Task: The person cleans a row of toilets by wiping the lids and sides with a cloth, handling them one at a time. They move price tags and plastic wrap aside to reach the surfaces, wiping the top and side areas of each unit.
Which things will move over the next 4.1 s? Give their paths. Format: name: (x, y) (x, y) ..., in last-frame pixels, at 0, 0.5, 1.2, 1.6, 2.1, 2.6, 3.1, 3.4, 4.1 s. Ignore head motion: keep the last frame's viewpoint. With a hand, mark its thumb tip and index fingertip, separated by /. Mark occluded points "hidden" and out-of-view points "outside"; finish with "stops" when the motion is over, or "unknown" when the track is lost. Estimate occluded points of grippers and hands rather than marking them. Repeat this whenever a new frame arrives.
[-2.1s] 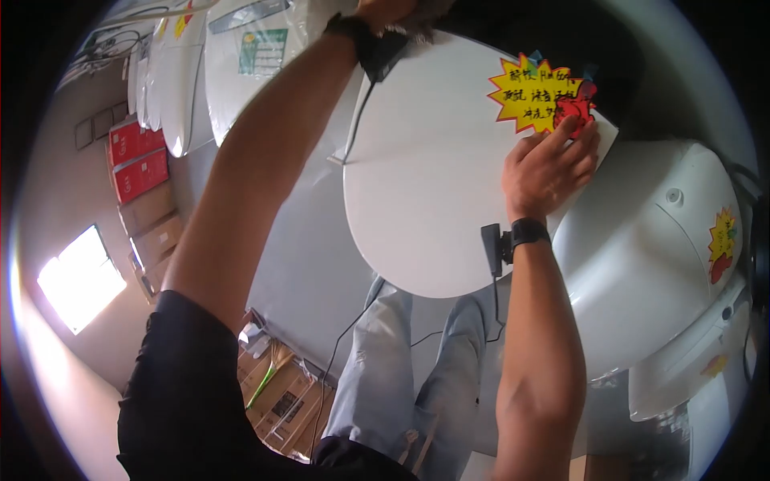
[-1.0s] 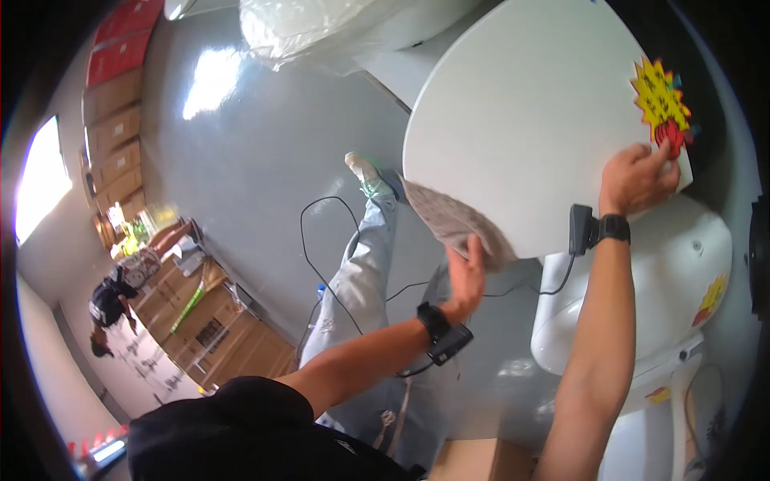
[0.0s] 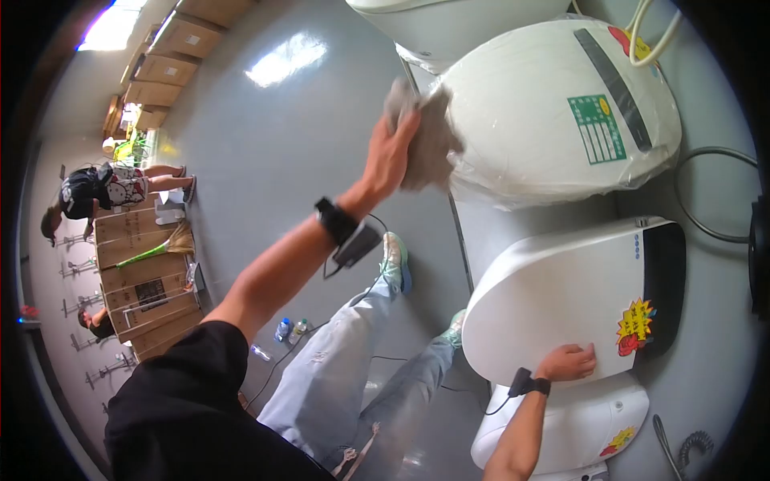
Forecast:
gray-brown cleaning cloth: (423, 135) (493, 60) (440, 100) (413, 178) (466, 67) (436, 99) (483, 207) (430, 187) (544, 76)
left hand: (412, 109)/(423, 107) (496, 90)/(483, 60) (453, 132)/(421, 104) (417, 175)/(418, 175) (472, 56)/(464, 63) (450, 100)/(434, 98) (504, 192)/(513, 217) (438, 172)/(442, 185) (531, 89)/(543, 78)
right hand: (580, 351)/(589, 344) (557, 335)/(570, 329) (532, 118)/(549, 94) (528, 117)/(545, 91) (528, 116)/(544, 90) (528, 117)/(544, 91) (528, 117)/(545, 92) (531, 117)/(550, 91) (533, 121)/(547, 111)

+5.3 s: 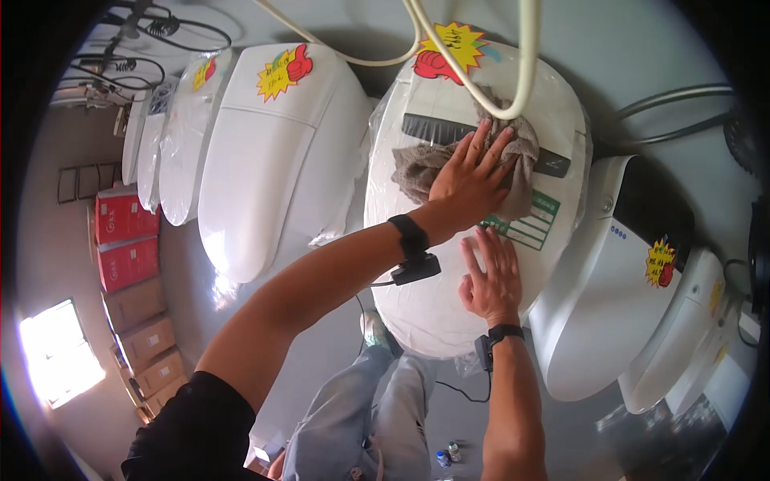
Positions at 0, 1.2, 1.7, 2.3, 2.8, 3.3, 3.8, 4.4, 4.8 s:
gray-brown cleaning cloth: (469, 166) (431, 193) (403, 47) (437, 71) (439, 62) (439, 69) (443, 89) (462, 122) (461, 132)
left hand: (506, 190)/(513, 155) (404, 182)/(419, 160) (391, 15)/(392, 9) (478, 71)/(468, 31) (460, 60)/(458, 21) (465, 67)/(453, 38) (485, 115)/(482, 85) (481, 154)/(474, 126) (468, 153)/(461, 124)

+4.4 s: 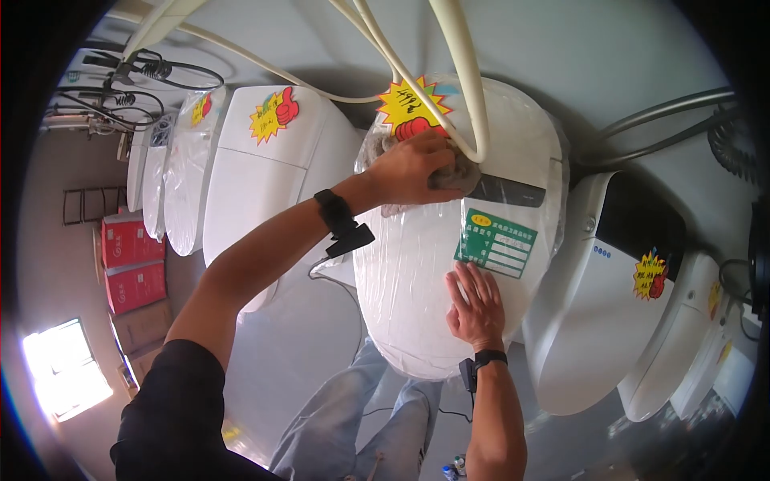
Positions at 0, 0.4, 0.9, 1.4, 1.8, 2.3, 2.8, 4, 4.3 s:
gray-brown cleaning cloth: (433, 166) (430, 178) (375, 147) (312, 152) (267, 156) (387, 146) (441, 85) (538, 131) (526, 148)
yellow starburst price tag with red thumbs-up: (413, 109) (413, 109) (405, 116) (309, 105) (265, 117) (273, 118) stops
left hand: (453, 195)/(445, 169) (438, 198)/(430, 171) (399, 108)/(387, 110) (281, 121)/(296, 117) (246, 128)/(252, 137) (416, 144)/(401, 121) (468, 71)/(450, 60) (557, 128)/(555, 103) (576, 186)/(575, 179)

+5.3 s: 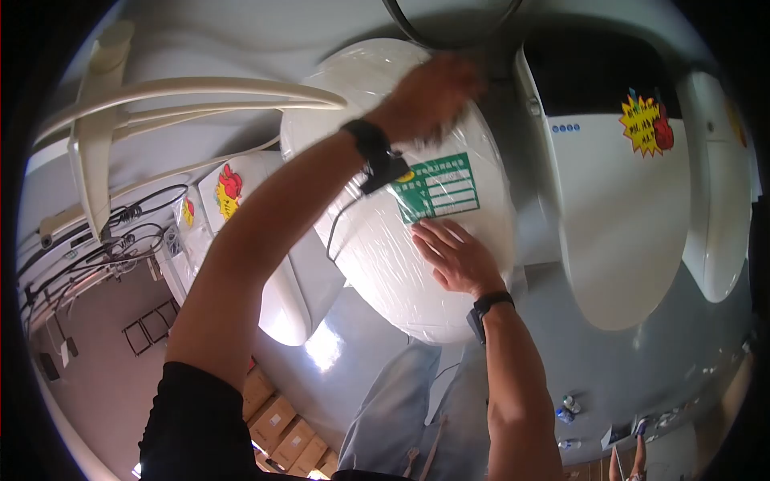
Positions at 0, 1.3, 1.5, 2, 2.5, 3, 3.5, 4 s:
gray-brown cleaning cloth: (439, 111) (507, 202) (463, 181) (358, 83) (350, 102) (298, 107) (281, 130) (316, 195)
left hand: (454, 97)/(478, 85) (513, 255)/(523, 247) (516, 181)/(520, 172) (354, 42)/(362, 40) (347, 69)/(348, 46) (284, 86)/(285, 80) (288, 139)/(275, 127) (312, 181)/(285, 189)

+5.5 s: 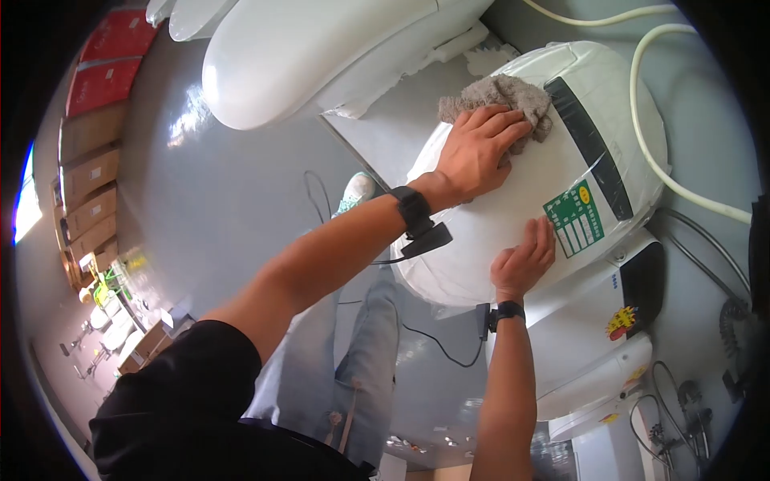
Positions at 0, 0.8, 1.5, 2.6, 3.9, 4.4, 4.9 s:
gray-brown cleaning cloth: (499, 106) (443, 249) (457, 259) (457, 261) (451, 254) (431, 241) (429, 233)
left hand: (505, 159)/(530, 129) (468, 247)/(477, 178) (476, 231)/(477, 162) (477, 227)/(479, 162) (471, 215)/(483, 159) (455, 200)/(483, 159) (447, 210)/(479, 168)

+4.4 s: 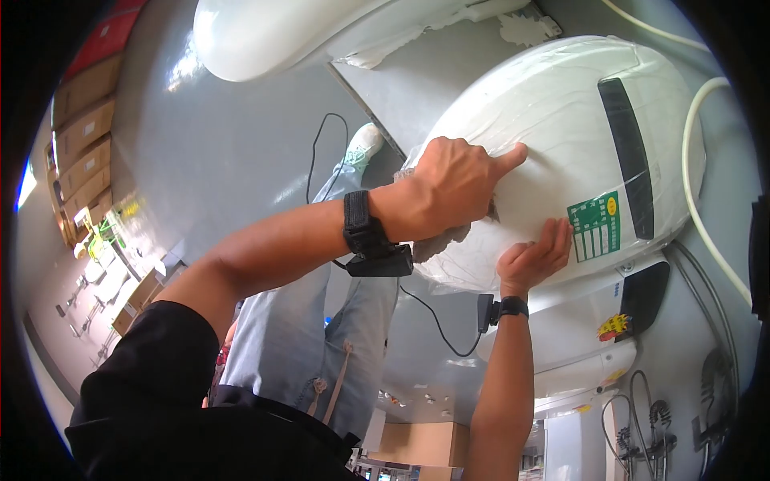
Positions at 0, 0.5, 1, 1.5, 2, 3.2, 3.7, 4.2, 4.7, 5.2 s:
gray-brown cleaning cloth: (443, 231) (442, 223) (399, 225) (207, 50) (281, 37) outside outside (334, 63) (213, 91) (227, 77)
left hand: (477, 190)/(516, 148) (466, 199)/(510, 158) (413, 235)/(421, 216) (217, 70)/(202, 37) (256, 82)/(273, 68) outside (413, 19)/(421, 14) (296, 89)/(304, 85) (206, 97)/(220, 92) (207, 64)/(222, 63)
right hand: (534, 241)/(554, 217) (536, 243)/(555, 218) (538, 245)/(556, 221) (535, 247)/(553, 222) (563, 165)/(557, 173) (554, 162)/(556, 171) (555, 163)/(555, 170) (556, 159)/(552, 169) (560, 161)/(555, 179) (567, 165)/(556, 184)

